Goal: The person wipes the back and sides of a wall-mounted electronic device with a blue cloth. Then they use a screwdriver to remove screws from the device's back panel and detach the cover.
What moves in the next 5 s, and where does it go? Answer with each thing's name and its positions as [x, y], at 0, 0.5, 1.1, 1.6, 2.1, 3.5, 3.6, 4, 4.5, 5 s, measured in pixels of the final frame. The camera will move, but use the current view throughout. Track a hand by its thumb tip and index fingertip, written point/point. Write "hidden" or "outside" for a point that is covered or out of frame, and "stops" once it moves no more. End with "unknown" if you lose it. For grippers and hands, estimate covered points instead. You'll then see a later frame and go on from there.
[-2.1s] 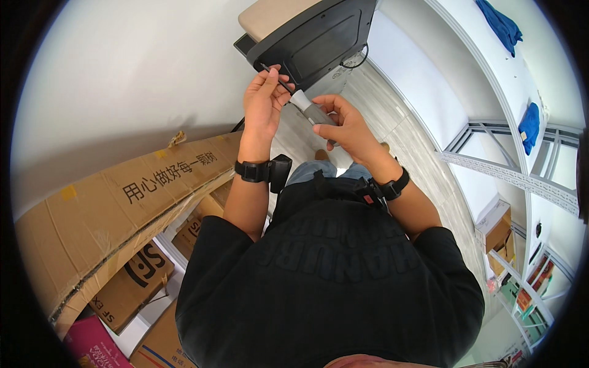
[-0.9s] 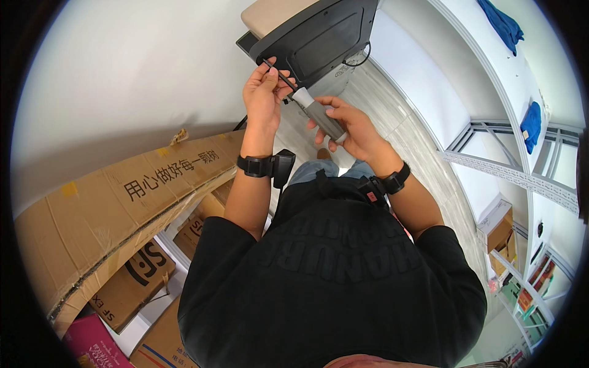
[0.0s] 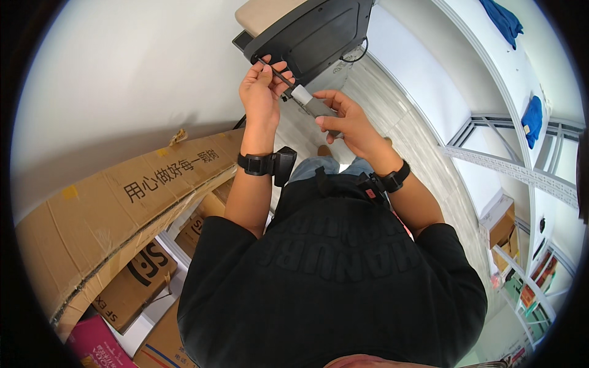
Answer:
gray-handled screwdriver: [302, 96] [306, 96] [416, 101] [497, 106] [504, 84] [409, 71] [387, 81] [321, 112] [313, 114] [310, 112]
small dark screw: [256, 57] [258, 56] [415, 51] [520, 70] [508, 33] [502, 36] [502, 36] hidden hidden hidden
left hand: [265, 64]/[271, 57] [266, 66]/[272, 58] [379, 48]/[386, 50] [489, 54]/[489, 59] [492, 36]/[490, 35] [367, 47]/[371, 44] [341, 60]/[347, 56] [284, 93]/[289, 87] [281, 88]/[287, 85] [280, 88]/[287, 85]
right hand: [318, 119]/[314, 97] [325, 123]/[320, 98] [428, 126]/[422, 107] [504, 126]/[496, 112] [510, 98]/[503, 91] [430, 77]/[417, 74] [408, 83]/[395, 81] [341, 114]/[331, 114] [330, 121]/[321, 117] [321, 128]/[318, 114]

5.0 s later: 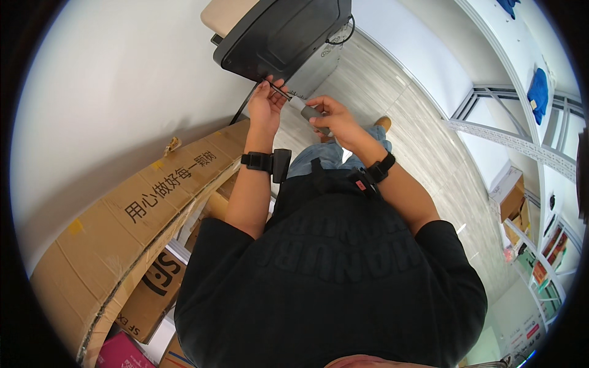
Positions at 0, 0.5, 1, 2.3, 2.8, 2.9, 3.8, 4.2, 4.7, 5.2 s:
gray-handled screwdriver: [299, 104] [299, 103] [296, 106] [297, 104] [296, 107] [296, 107] [298, 107] [307, 108] [399, 99] [481, 92]
small dark screw: [265, 79] [262, 78] [258, 79] [263, 79] [261, 77] [262, 78] [262, 77] [266, 79] [370, 54] [473, 36]
left hand: [265, 83]/[271, 78] [271, 80]/[271, 77] [269, 82]/[271, 86] [272, 79]/[270, 81] [270, 79]/[270, 79] [272, 79]/[270, 80] [268, 83]/[271, 78] [273, 85]/[272, 78] [365, 53]/[371, 53] [469, 31]/[469, 34]
right hand: [311, 120]/[307, 106] [313, 114]/[308, 104] [307, 128]/[306, 104] [306, 127]/[306, 108] [310, 118]/[306, 110] [307, 123]/[305, 109] [313, 118]/[307, 110] [324, 118]/[317, 110] [415, 110]/[404, 104] [491, 105]/[481, 100]

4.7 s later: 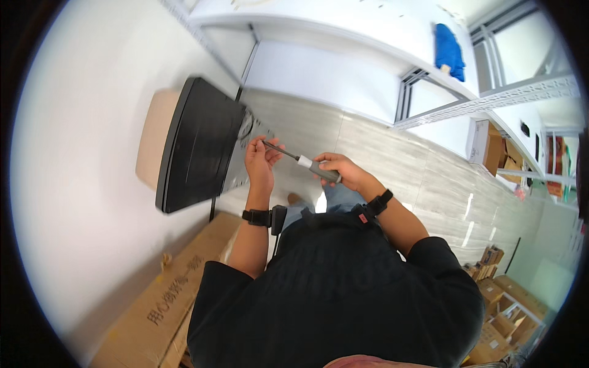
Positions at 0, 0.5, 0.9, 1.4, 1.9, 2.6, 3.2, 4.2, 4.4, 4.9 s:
gray-handled screwdriver: [305, 162] [378, 105] [392, 83] [387, 64] [347, 67] [257, 190] [250, 203] stops
small dark screw: [262, 141] [350, 56] [358, 14] [360, 7] stops
left hand: [259, 141]/[265, 137] [337, 56]/[340, 58] [352, 20]/[352, 19] [353, 15]/[355, 13] [300, 48]/[299, 45] [230, 189]/[232, 184] [222, 196]/[225, 192] [225, 194]/[226, 193] stops
right hand: [321, 164]/[314, 162] [394, 110]/[383, 111] [404, 90]/[395, 90] [399, 71]/[390, 72] [361, 69]/[356, 73] [267, 187]/[266, 188] [259, 203]/[258, 204] [258, 213]/[256, 201] [257, 208]/[257, 200] [257, 217]/[257, 207]

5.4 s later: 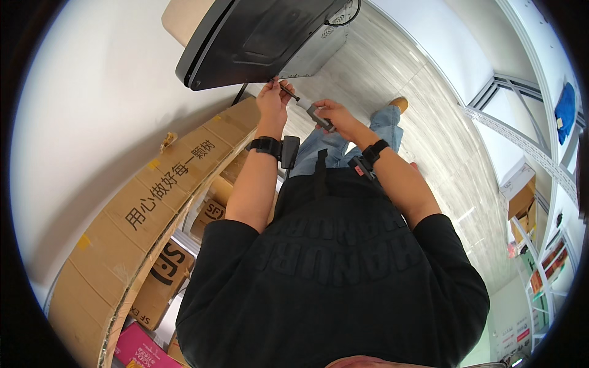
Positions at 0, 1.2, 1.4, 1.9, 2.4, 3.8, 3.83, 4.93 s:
gray-handled screwdriver: [305, 104] [304, 104] [305, 104] [332, 104] [456, 91] [522, 53] [520, 51] [380, 18]
small dark screw: [275, 78] [274, 80] [276, 81] [294, 77] [444, 42] [525, 10] stops
left hand: [277, 80]/[278, 78] [279, 79]/[278, 80] [279, 79]/[278, 80] [291, 77]/[296, 73] [435, 37]/[436, 41] [510, 4]/[514, 2] [507, 2]/outside outside
right hand: [313, 114]/[311, 107] [309, 121]/[311, 106] [310, 121]/[313, 106] [340, 121]/[340, 107] [458, 111]/[455, 98] [523, 69]/[518, 60] [522, 68]/[516, 58] [404, 29]/[392, 27]

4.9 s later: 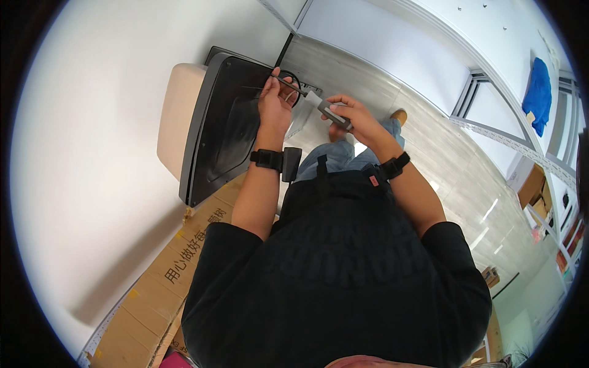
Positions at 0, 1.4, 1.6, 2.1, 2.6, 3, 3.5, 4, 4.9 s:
right hand: [332, 106]/[326, 103] [334, 94]/[323, 97] [335, 93]/[322, 97] [326, 96]/[321, 93] [329, 102]/[324, 94] [325, 107]/[325, 90] [324, 105]/[323, 93] [325, 109]/[322, 95] [326, 109]/[326, 92]

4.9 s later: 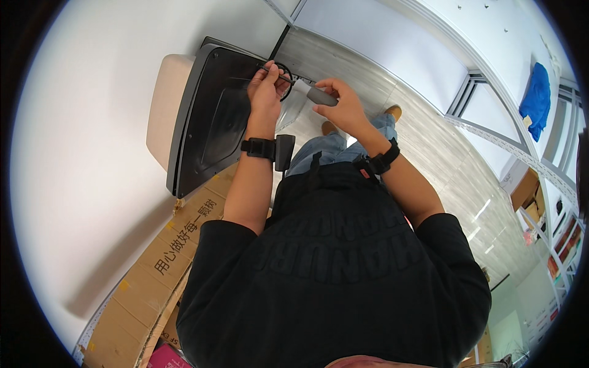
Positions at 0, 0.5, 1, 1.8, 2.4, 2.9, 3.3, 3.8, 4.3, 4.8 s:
gray-handled screwdriver: [301, 86] [300, 88] [301, 90] [302, 87] [320, 91] [432, 91] [493, 91] [511, 98] [516, 106] [515, 100]
small dark screw: [259, 64] [259, 65] [258, 64] [257, 64] [272, 66] [402, 36] [483, 36] [497, 37] [500, 40] [504, 43]
left hand: [273, 65]/[273, 63] [272, 66]/[272, 63] [270, 66]/[272, 64] [269, 67]/[271, 64] [271, 67]/[277, 60] [392, 31]/[397, 34] [476, 28]/[476, 34] [493, 25]/[493, 30] [494, 41]/[494, 40] [496, 42]/[498, 35]
right hand: [316, 101]/[317, 85] [314, 104]/[312, 88] [320, 97]/[312, 91] [322, 98]/[317, 89] [342, 102]/[336, 93] [449, 109]/[440, 99] [501, 108]/[491, 97] [520, 117]/[513, 106] [522, 125]/[517, 115] [521, 118]/[515, 108]

